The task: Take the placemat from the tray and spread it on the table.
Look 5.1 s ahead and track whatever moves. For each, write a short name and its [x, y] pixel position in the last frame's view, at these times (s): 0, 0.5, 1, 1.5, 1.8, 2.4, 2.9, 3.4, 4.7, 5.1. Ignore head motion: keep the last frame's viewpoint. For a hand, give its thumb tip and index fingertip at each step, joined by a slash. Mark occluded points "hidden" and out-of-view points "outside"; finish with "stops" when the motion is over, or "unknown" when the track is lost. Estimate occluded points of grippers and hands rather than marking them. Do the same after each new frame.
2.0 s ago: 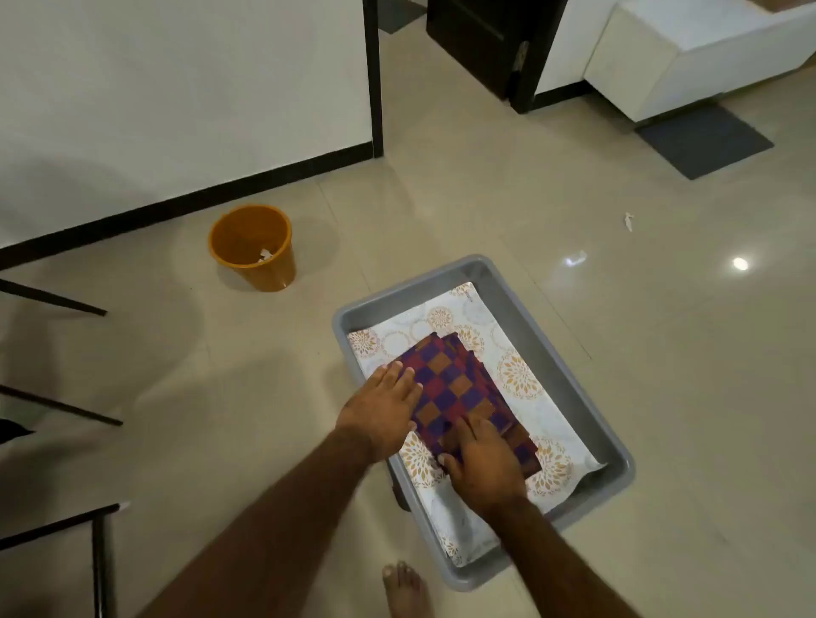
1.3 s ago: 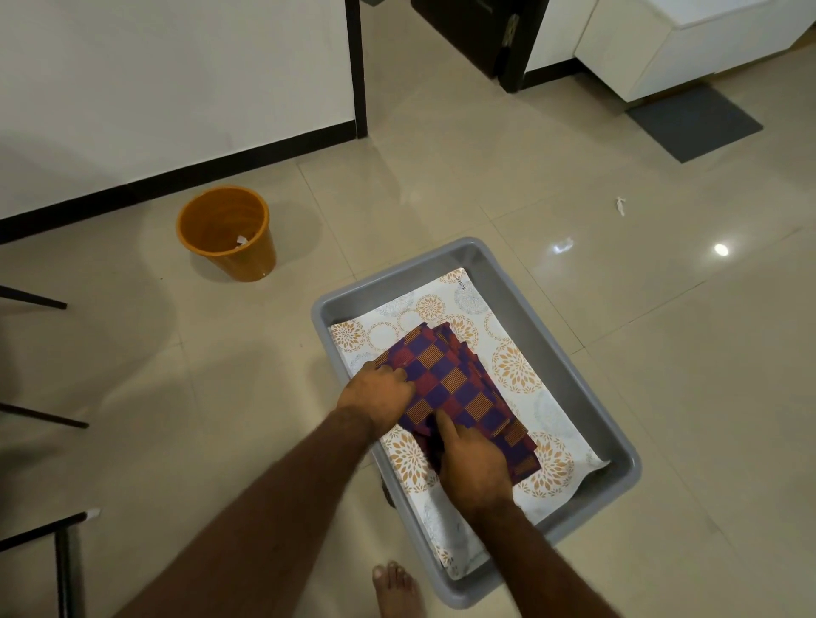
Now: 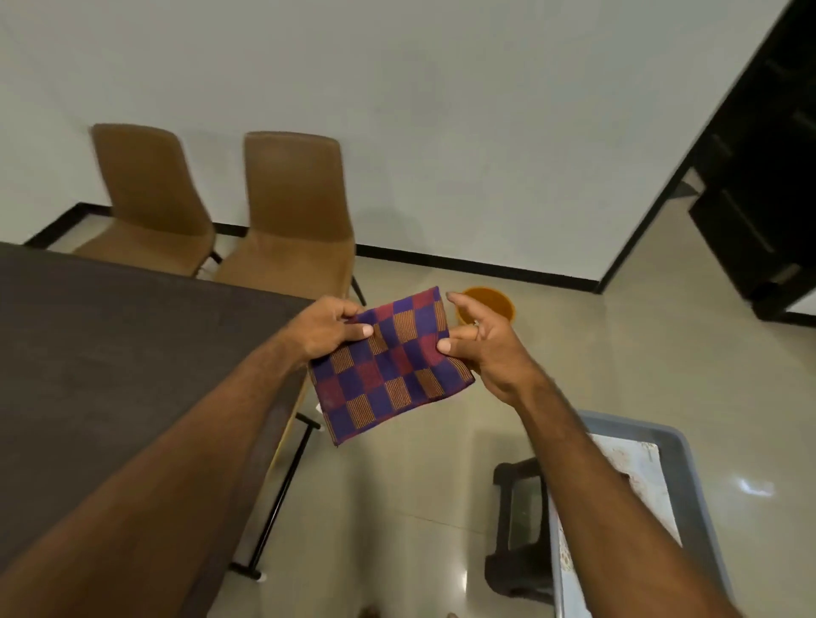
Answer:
purple checkered placemat: [389, 363] [238, 363] [148, 393] [151, 411] [144, 447] outside [107, 496] [104, 498] [94, 452] [121, 477]
left hand: [370, 329]/[367, 336] [207, 326]/[204, 328] [109, 373]/[114, 370] [45, 396]/[49, 397] [72, 447]/[76, 442] outside [109, 577]/[116, 557] [81, 540]/[91, 545] [69, 486]/[84, 479] unknown
right hand: [438, 342]/[449, 298] [219, 345]/[251, 291] [156, 346]/[163, 299] [158, 320]/[137, 293] [148, 350]/[128, 329] [67, 385]/[16, 383] [190, 472]/[178, 480] [177, 470]/[172, 472] [74, 376]/[56, 355] [1, 534]/outside

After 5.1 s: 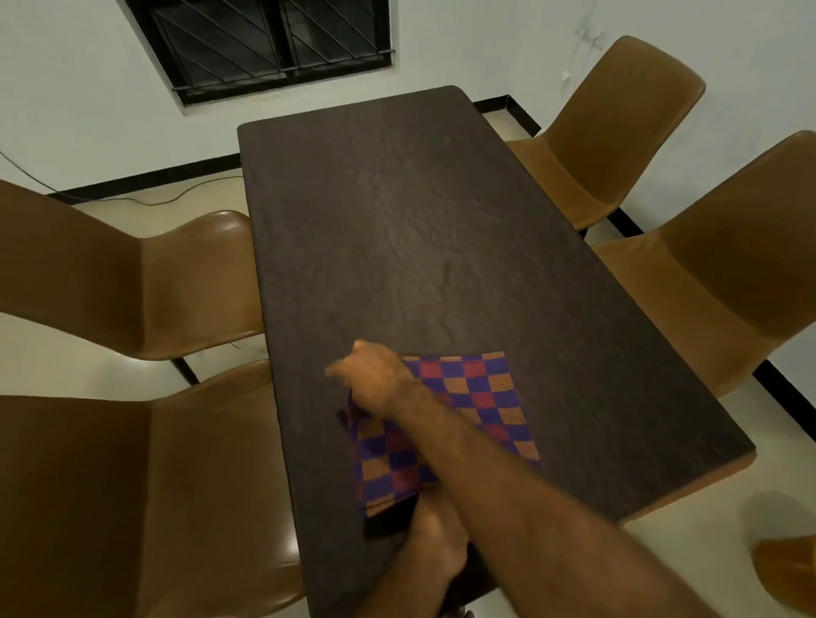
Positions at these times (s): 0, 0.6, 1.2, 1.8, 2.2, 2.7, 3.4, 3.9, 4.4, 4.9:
purple checkered placemat: [440, 423] [433, 440] [435, 455] [427, 446] [433, 444] [352, 170] [394, 376] [410, 412] [413, 427] [439, 435]
right hand: [354, 385]/[333, 380] [442, 439]/[423, 404] [491, 490]/[476, 469] [494, 479]/[484, 463] [490, 328]/[492, 330] [516, 29]/[493, 49] [498, 435]/[490, 432] [510, 486]/[504, 476] [520, 510]/[519, 498] [540, 529]/[528, 498]

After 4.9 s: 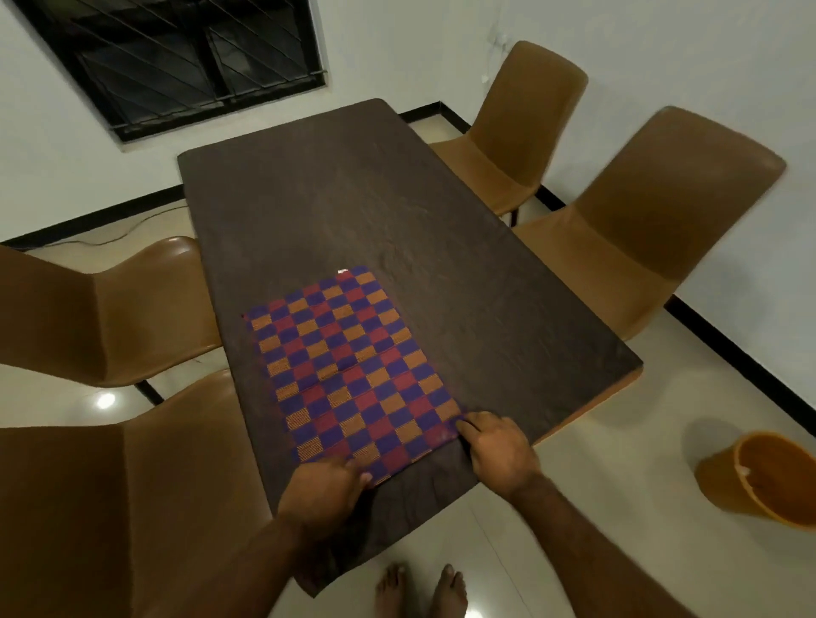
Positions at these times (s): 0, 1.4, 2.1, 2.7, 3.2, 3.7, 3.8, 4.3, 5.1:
purple checkered placemat: hidden outside outside outside outside [593, 440] [554, 413] [543, 384] [543, 332]
left hand: [370, 471]/[359, 474] outside outside outside outside [593, 397]/[575, 393] [533, 373]/[521, 374] [546, 379]/[525, 360] [496, 300]/[507, 303]
right hand: [471, 453]/[460, 431] outside outside outside outside [662, 442]/[682, 402] [622, 424]/[641, 383] [522, 343]/[546, 325] [592, 299]/[596, 273]

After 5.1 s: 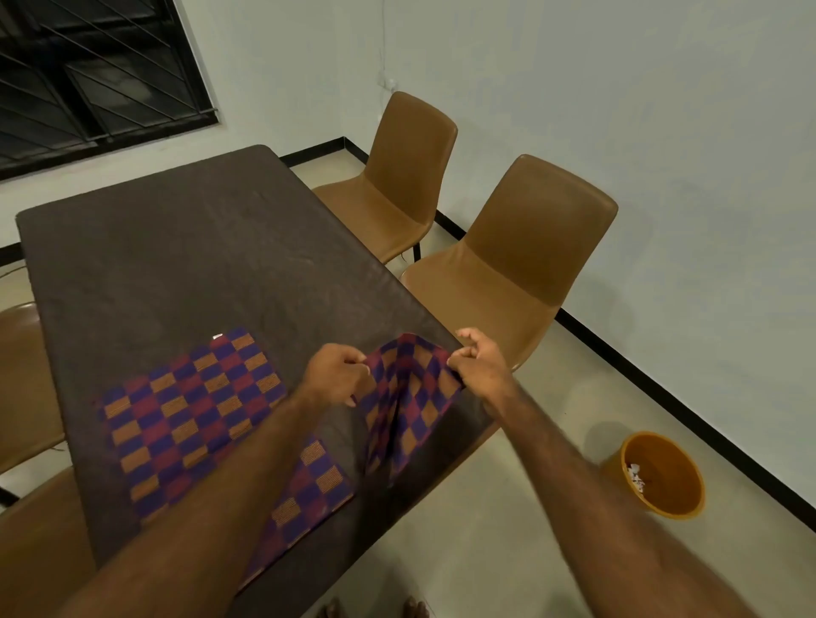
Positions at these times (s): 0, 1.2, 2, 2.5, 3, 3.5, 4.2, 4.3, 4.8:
purple checkered placemat: [408, 398] [415, 395] [406, 386] [403, 380] [359, 302] [326, 250] [353, 335] [357, 339] [367, 353]
left hand: [358, 370]/[369, 374] [339, 375]/[338, 364] [398, 450]/[400, 438] [380, 434]/[383, 435] [243, 218]/[251, 218] [303, 291]/[304, 294] [377, 427]/[377, 410] [382, 431]/[381, 414] [398, 453]/[399, 440]
right hand: [452, 359]/[458, 331] [449, 316]/[435, 294] [458, 427]/[442, 394] [457, 397]/[448, 388] [381, 177]/[369, 179] [402, 232]/[394, 229] [440, 369]/[432, 361] [445, 371]/[439, 363] [466, 385]/[459, 380]

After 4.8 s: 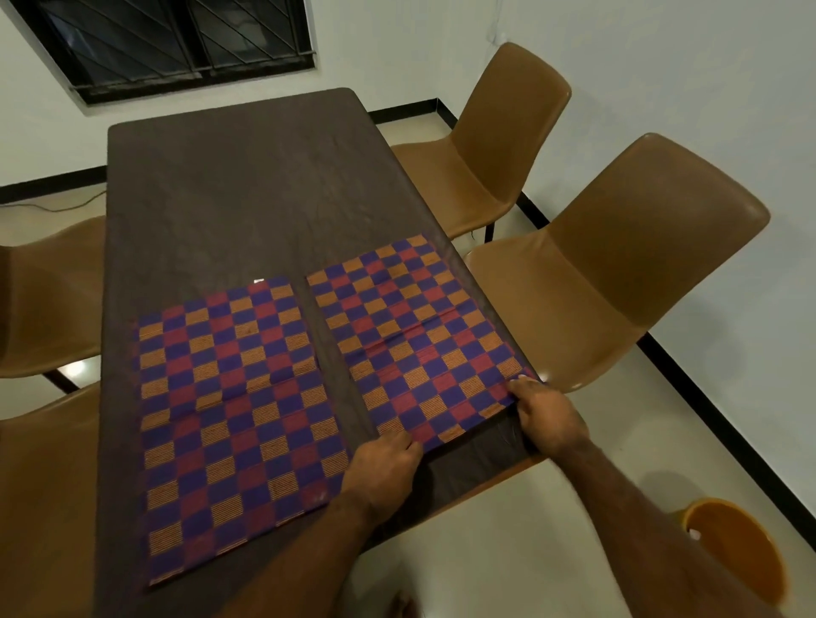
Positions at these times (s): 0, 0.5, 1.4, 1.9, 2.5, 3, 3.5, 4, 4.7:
purple checkered placemat: [232, 401] [232, 401] [221, 406] [215, 415] [212, 433] [221, 439] stops
purple checkered placemat: [408, 334] [415, 345] [421, 350] stops
left hand: [418, 458]/[422, 442] [419, 476]/[422, 460] [223, 540]/[204, 495] [196, 586]/[198, 555] [182, 595]/[186, 592] outside/[344, 585] outside outside outside
right hand: [516, 399]/[508, 390] [538, 418]/[525, 410] [328, 520]/[318, 486] [329, 524]/[320, 486] [339, 544]/[320, 498] outside outside outside outside

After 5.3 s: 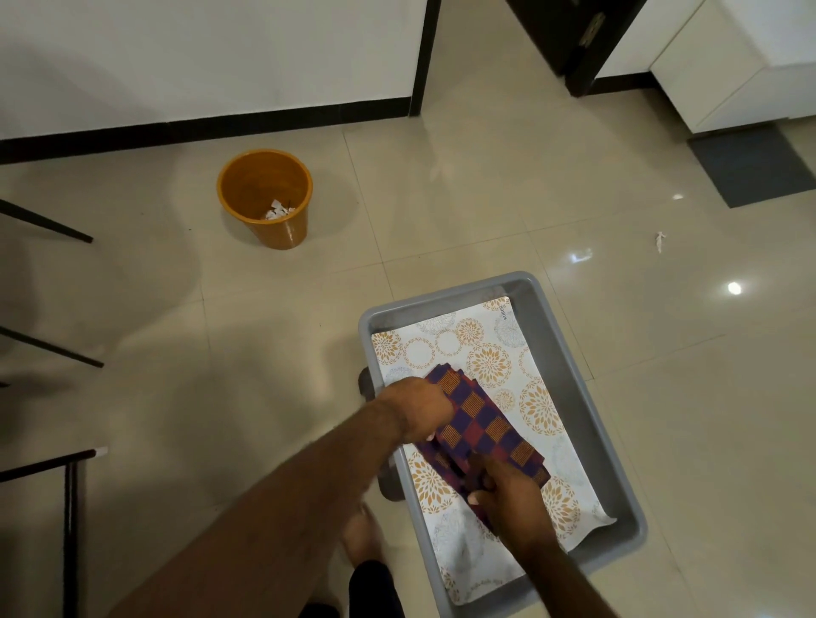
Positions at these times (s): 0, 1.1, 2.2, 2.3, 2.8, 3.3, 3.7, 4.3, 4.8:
right hand: [480, 498]/[470, 478] outside unknown

